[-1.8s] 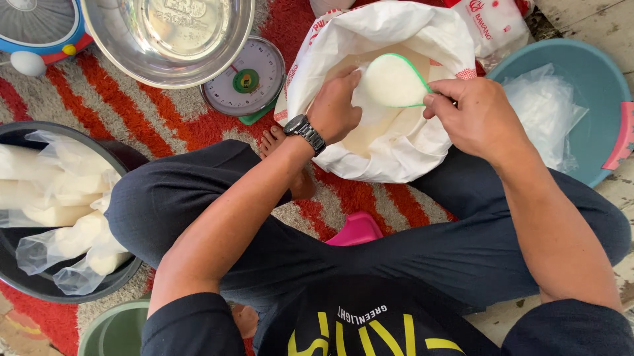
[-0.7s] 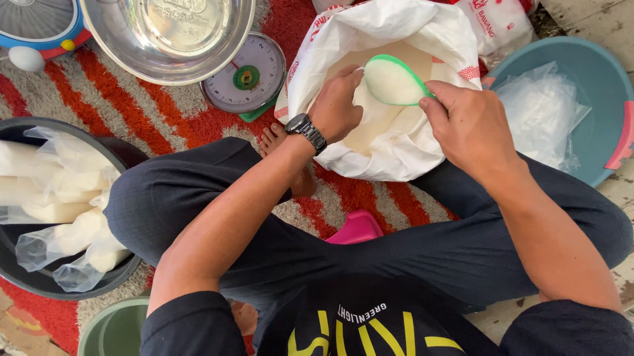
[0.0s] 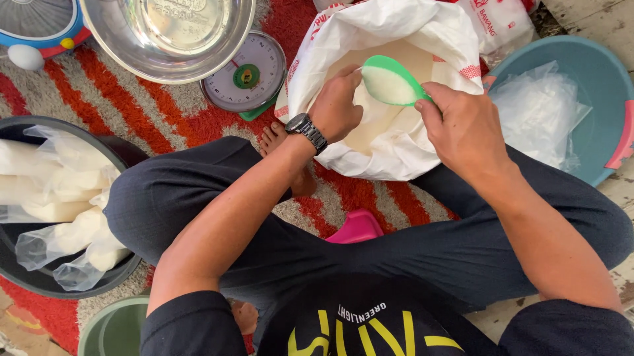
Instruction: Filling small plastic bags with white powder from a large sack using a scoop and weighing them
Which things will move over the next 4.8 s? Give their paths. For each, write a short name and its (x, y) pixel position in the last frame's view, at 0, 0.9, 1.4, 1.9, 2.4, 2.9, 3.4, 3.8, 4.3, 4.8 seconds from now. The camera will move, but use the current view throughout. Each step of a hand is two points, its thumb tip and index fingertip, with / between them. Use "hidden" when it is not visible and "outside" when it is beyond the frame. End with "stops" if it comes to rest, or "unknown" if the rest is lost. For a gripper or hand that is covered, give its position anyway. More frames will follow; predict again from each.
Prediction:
green plastic scoop: (394, 81) (420, 63) (412, 54) (413, 61) (415, 71) (417, 85) (410, 76) (401, 76) stops
small clear plastic bag: (365, 99) (366, 92) (365, 76) (366, 76) (368, 82) (366, 84) (365, 91) (367, 96) stops
left hand: (351, 107)/(364, 76) (350, 104)/(357, 68) (352, 93)/(355, 50) (354, 93)/(358, 48) (352, 96)/(358, 52) (352, 99)/(358, 58) (351, 100)/(361, 65) stops
right hand: (424, 105)/(424, 104) (441, 93)/(443, 77) (415, 67)/(418, 65) (372, 108)/(378, 108) (385, 118)/(385, 125) (455, 98)/(441, 91) (448, 96)/(434, 84) (433, 97)/(426, 86) (433, 95)/(426, 84) (430, 100)/(424, 100)

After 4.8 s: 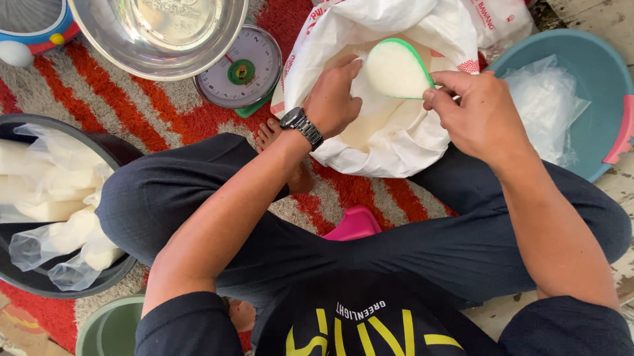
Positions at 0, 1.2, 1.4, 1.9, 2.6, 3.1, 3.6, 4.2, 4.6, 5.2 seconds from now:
green plastic scoop: (401, 70) (397, 70) (397, 69) (394, 69) (393, 71) (409, 55) (383, 97) (410, 90) (404, 87) (392, 79)
small clear plastic bag: (366, 92) (367, 94) (368, 95) (367, 94) (366, 94) (361, 84) (357, 79) (355, 68) (355, 74) (359, 81)
left hand: (350, 98)/(360, 64) (351, 99)/(360, 67) (350, 99)/(360, 68) (350, 100)/(360, 65) (349, 101)/(359, 66) (345, 100)/(354, 64) (343, 94)/(346, 52) (344, 88)/(345, 44) (335, 88)/(345, 47) (336, 94)/(347, 56)
right hand: (432, 95)/(426, 96) (426, 98)/(426, 91) (424, 98)/(423, 86) (422, 97)/(422, 89) (420, 99)/(421, 86) (431, 87)/(435, 67) (401, 97)/(403, 95) (379, 79)/(381, 77) (378, 116)/(375, 120) (416, 88)/(410, 90)

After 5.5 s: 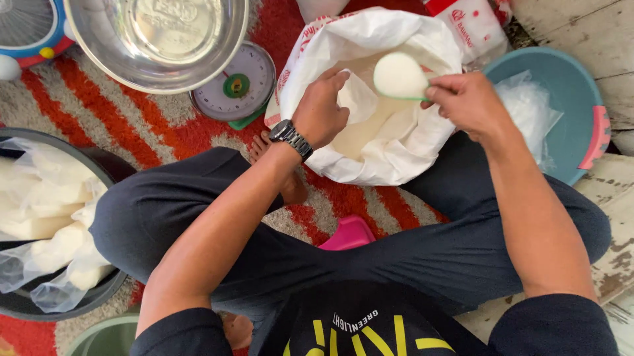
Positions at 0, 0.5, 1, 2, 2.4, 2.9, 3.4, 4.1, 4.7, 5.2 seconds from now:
green plastic scoop: (402, 77) (415, 74) (388, 90) (379, 94) stops
small clear plastic bag: (357, 97) (364, 104) (352, 110) (353, 110) stops
left hand: (343, 112)/(350, 75) (347, 118)/(357, 83) (334, 121)/(347, 92) (334, 120)/(348, 94) (334, 120)/(349, 92) (334, 120)/(344, 104) (334, 120)/(349, 92) stops
right hand: (430, 95)/(426, 88) (448, 95)/(439, 85) (425, 106)/(419, 95) (411, 109)/(403, 98) (410, 109)/(404, 99) (408, 110)/(405, 95) (408, 111)/(404, 96) (409, 111)/(406, 96) (408, 111)/(403, 97) (403, 111)/(400, 101)

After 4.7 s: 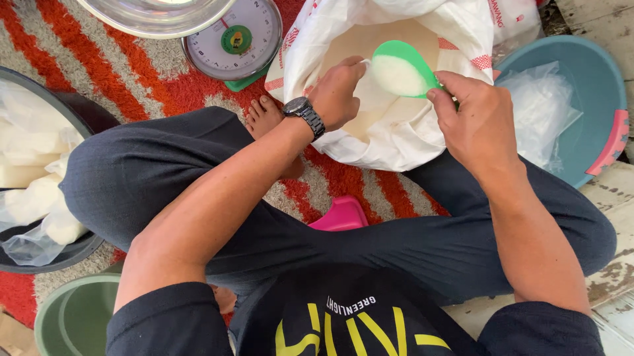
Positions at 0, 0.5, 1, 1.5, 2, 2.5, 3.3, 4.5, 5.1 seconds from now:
green plastic scoop: (404, 70) (400, 71) (398, 72) (399, 70) (397, 70) (400, 91) hidden (426, 67) (410, 74)
small clear plastic bag: (371, 91) (371, 92) (369, 93) (369, 92) (373, 91) (366, 76) (369, 72) (370, 85) (369, 88)
left hand: (345, 98)/(365, 70) (346, 98)/(366, 71) (345, 99)/(369, 68) (344, 99)/(369, 66) (346, 97)/(365, 66) (340, 88)/(359, 53) (342, 86)/(362, 52) (346, 97)/(365, 62) (348, 96)/(368, 65)
right hand: (436, 96)/(433, 79) (432, 95)/(429, 82) (428, 96)/(427, 82) (430, 94)/(427, 83) (424, 96)/(428, 76) (424, 90)/(425, 93) (389, 107)/(387, 106) (464, 90)/(460, 74) (443, 93)/(439, 79)

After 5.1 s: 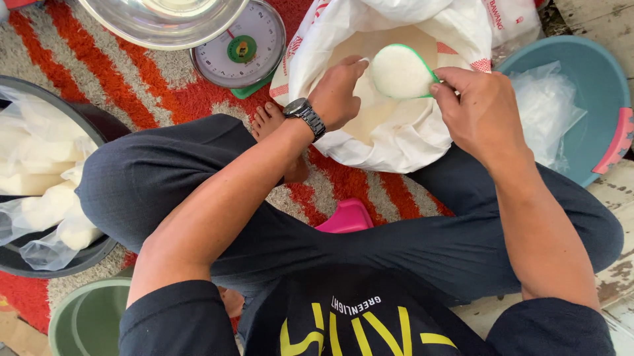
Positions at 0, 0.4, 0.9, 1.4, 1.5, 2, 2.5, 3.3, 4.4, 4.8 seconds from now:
green plastic scoop: (405, 72) (403, 73) (400, 72) (400, 74) (400, 74) (400, 72) (397, 73) (395, 72) (407, 53) (402, 74)
right hand: (438, 89)/(434, 76) (435, 91)/(433, 78) (433, 90)/(430, 83) (433, 93)/(430, 81) (433, 92)/(429, 79) (431, 92)/(428, 78) (428, 92)/(428, 85) (425, 92)/(427, 89) (432, 80)/(434, 63) (417, 79)/(419, 82)

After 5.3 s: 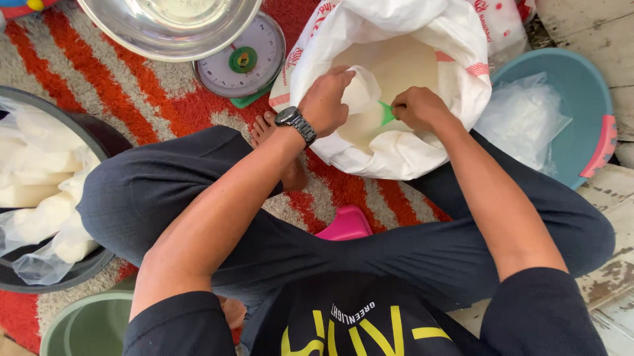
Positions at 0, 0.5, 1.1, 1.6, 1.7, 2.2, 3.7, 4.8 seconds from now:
green plastic scoop: (386, 114) (384, 79) (398, 46) (390, 84) (391, 85) (393, 90) hidden (425, 186)
small clear plastic bag: (362, 90) (354, 89) (357, 88) (366, 102) (365, 102) (365, 104) (372, 111) (425, 130)
left hand: (337, 106)/(353, 76) (340, 108)/(348, 72) (336, 108)/(349, 76) (350, 115)/(357, 86) (350, 116)/(357, 87) (351, 116)/(359, 82) (367, 135)/(358, 118) (449, 113)/(464, 86)
right hand: (399, 113)/(395, 113) (408, 92)/(402, 89) (429, 71)/(420, 60) (424, 102)/(417, 91) (424, 102)/(419, 92) (421, 105)/(421, 93) (385, 96)/(378, 93) (413, 96)/(397, 80)

